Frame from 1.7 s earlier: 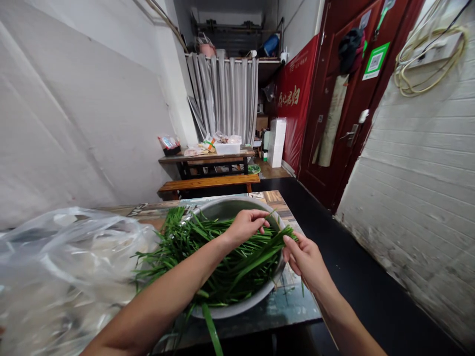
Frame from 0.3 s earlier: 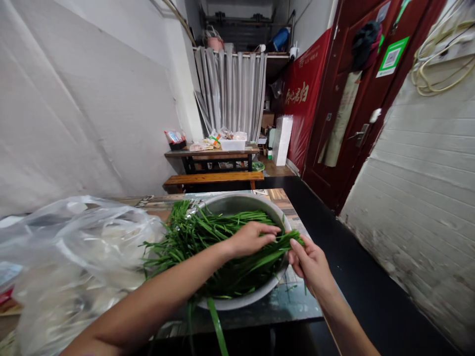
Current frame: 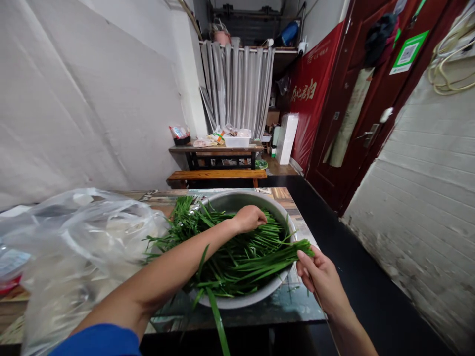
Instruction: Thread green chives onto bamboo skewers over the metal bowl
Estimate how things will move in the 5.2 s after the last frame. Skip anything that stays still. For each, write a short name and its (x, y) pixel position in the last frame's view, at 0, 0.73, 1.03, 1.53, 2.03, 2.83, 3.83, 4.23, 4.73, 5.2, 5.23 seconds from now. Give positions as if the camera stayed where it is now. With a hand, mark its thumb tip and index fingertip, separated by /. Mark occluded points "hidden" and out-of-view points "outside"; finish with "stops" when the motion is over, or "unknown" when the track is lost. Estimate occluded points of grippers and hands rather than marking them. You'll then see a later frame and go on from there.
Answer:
bunch of green chives: (279, 258) (278, 252) (280, 256) (285, 262) (282, 254) (274, 249) (289, 262) (289, 262) (283, 255) (276, 251) (276, 251)
bamboo skewer: (305, 270) (302, 262) (306, 266) (309, 276) (306, 265) (299, 258) (311, 274) (312, 275) (310, 275) (311, 281) (311, 281)
left hand: (264, 223)/(267, 224) (274, 217)/(274, 217) (271, 234)/(273, 230) (270, 230)/(270, 228) (271, 213)/(274, 213) (277, 217)/(281, 213) (270, 226)/(271, 225) (269, 233)/(273, 233) (274, 223)/(275, 222) (280, 219)/(282, 217) (281, 219)/(283, 217)
right hand: (299, 252)/(300, 259) (294, 244)/(294, 250) (297, 250)/(300, 259) (301, 261)/(302, 269) (299, 249)/(300, 258) (289, 238)/(289, 244) (305, 262)/(302, 261) (304, 262)/(300, 257) (298, 249)/(295, 247) (292, 238)/(290, 240) (292, 238)/(291, 240)

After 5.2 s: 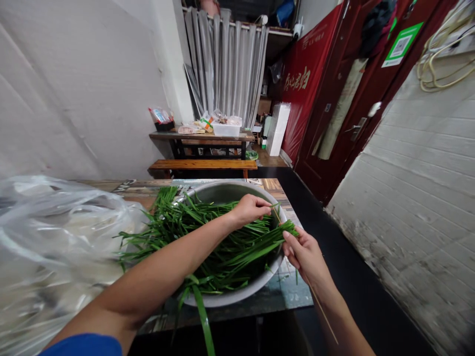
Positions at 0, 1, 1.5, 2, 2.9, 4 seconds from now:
bunch of green chives: (267, 244) (275, 256) (274, 253) (272, 250) (275, 249) (272, 246)
left hand: (272, 211)/(275, 209) (251, 221)/(255, 220) (254, 217)/(257, 213) (257, 206)/(258, 207) (255, 215)/(256, 214) (276, 212)/(277, 215)
right hand: (284, 231)/(283, 233) (292, 258)/(289, 251) (291, 251)/(286, 245) (290, 245)/(288, 248) (292, 244)/(291, 250) (291, 239)/(289, 243)

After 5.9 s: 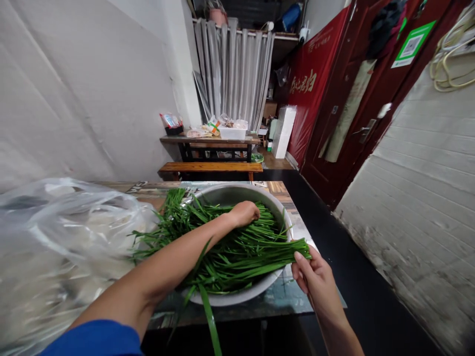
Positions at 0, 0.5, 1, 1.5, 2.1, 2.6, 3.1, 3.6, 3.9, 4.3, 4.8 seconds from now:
bunch of green chives: (278, 255) (277, 253) (275, 251) (275, 252) (276, 250) (274, 249) (272, 245) (272, 245) (273, 245) (276, 251) (275, 250)
bamboo skewer: (303, 270) (302, 269) (301, 267) (301, 266) (302, 265) (300, 264) (300, 262) (305, 276) (305, 276) (305, 279) (301, 269)
left hand: (255, 218)/(259, 220) (260, 216)/(262, 218) (260, 210)/(260, 212) (257, 217)/(259, 218) (256, 221)/(259, 218) (260, 215)/(259, 214) (268, 213)/(271, 212) (274, 217)/(278, 216) (274, 217)/(278, 215) (270, 236)/(284, 232) (267, 220)/(268, 219)
right hand: (295, 254)/(291, 250) (294, 252)/(291, 253) (293, 248)/(290, 253) (294, 248)/(291, 253) (294, 248)/(291, 252) (290, 245)/(289, 249) (289, 240)/(288, 243) (289, 239)/(287, 241) (290, 239)/(288, 242) (291, 244)/(286, 237) (292, 248)/(287, 249)

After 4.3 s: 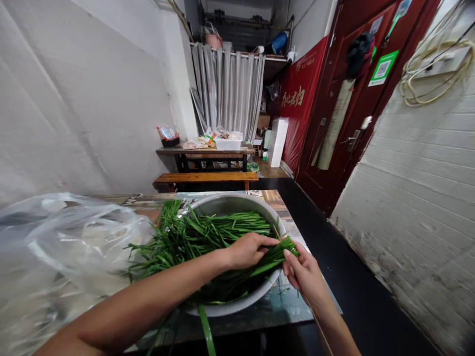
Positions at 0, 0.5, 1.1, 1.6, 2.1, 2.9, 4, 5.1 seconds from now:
bamboo skewer: (300, 284) (296, 274) (300, 284) (299, 278) (298, 276) (297, 283) (298, 276) (297, 276)
left hand: (266, 243)/(279, 239) (263, 228)/(264, 227) (271, 223)/(272, 223) (275, 225)/(276, 226) (275, 225)/(276, 225) (250, 218)/(254, 217) (262, 221)/(266, 222) (251, 217)/(251, 212)
right hand: (285, 249)/(281, 244) (286, 254)/(282, 255) (284, 247)/(283, 252) (284, 247)/(282, 250) (284, 247)/(282, 249) (286, 258)/(282, 252) (288, 254)/(284, 255) (290, 260)/(284, 254)

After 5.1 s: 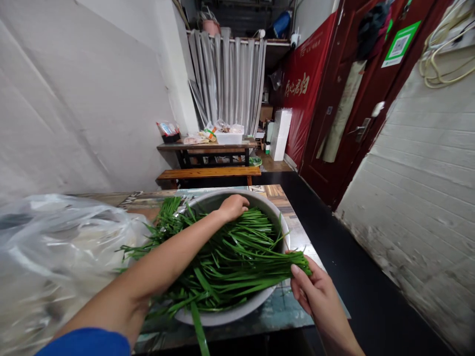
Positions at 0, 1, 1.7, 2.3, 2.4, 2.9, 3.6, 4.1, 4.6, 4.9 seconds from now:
bunch of green chives: (276, 266) (326, 189) (278, 283) (283, 285) (280, 279) (271, 257) (270, 257) (271, 267) (278, 297) (278, 296)
bamboo skewer: (301, 284) (374, 237) (303, 305) (307, 304) (304, 297) (301, 276) (300, 277) (305, 299) (305, 314) (305, 312)
left hand: (251, 215)/(251, 210) (223, 192)/(228, 193) (233, 237)/(235, 234) (259, 237)/(259, 240) (263, 232)/(264, 235) (274, 224)/(276, 221) (274, 226)/(276, 220) (275, 249)/(283, 244) (260, 245)/(262, 246) (260, 240)/(259, 240)
right hand: (293, 266)/(286, 258) (350, 186)/(341, 172) (298, 287)/(293, 274) (301, 290)/(296, 279) (298, 280)/(293, 272) (289, 250)/(284, 251) (289, 251)/(284, 252) (292, 258)/(286, 244) (299, 310)/(292, 288) (299, 307)/(291, 287)

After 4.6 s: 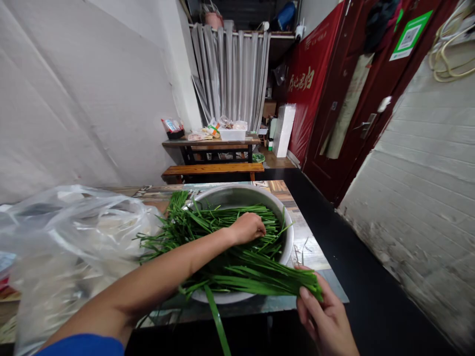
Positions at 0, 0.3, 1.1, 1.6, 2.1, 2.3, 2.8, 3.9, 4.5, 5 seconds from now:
bunch of green chives: (282, 278) (282, 277) (283, 276) (279, 248) (276, 243) (276, 244) (278, 249) (277, 248) (276, 248) (280, 255)
bamboo skewer: (307, 292) (307, 290) (307, 289) (307, 265) (304, 260) (304, 261) (306, 264) (306, 267) (306, 266) (311, 288)
left hand: (265, 234)/(266, 235) (264, 230)/(263, 230) (266, 234)/(265, 235) (271, 208)/(272, 209) (265, 216)/(265, 219) (267, 231)/(269, 231) (281, 219)/(282, 222) (282, 220)/(286, 219) (282, 222)/(286, 220) (283, 241)/(291, 240)
right hand: (301, 287)/(295, 271) (301, 285)/(294, 270) (301, 286)/(295, 270) (297, 247)/(293, 247) (295, 239)/(290, 240) (295, 241)/(292, 243) (296, 246)/(293, 246) (296, 244)/(294, 247) (296, 244)/(295, 247) (295, 249)/(291, 242)

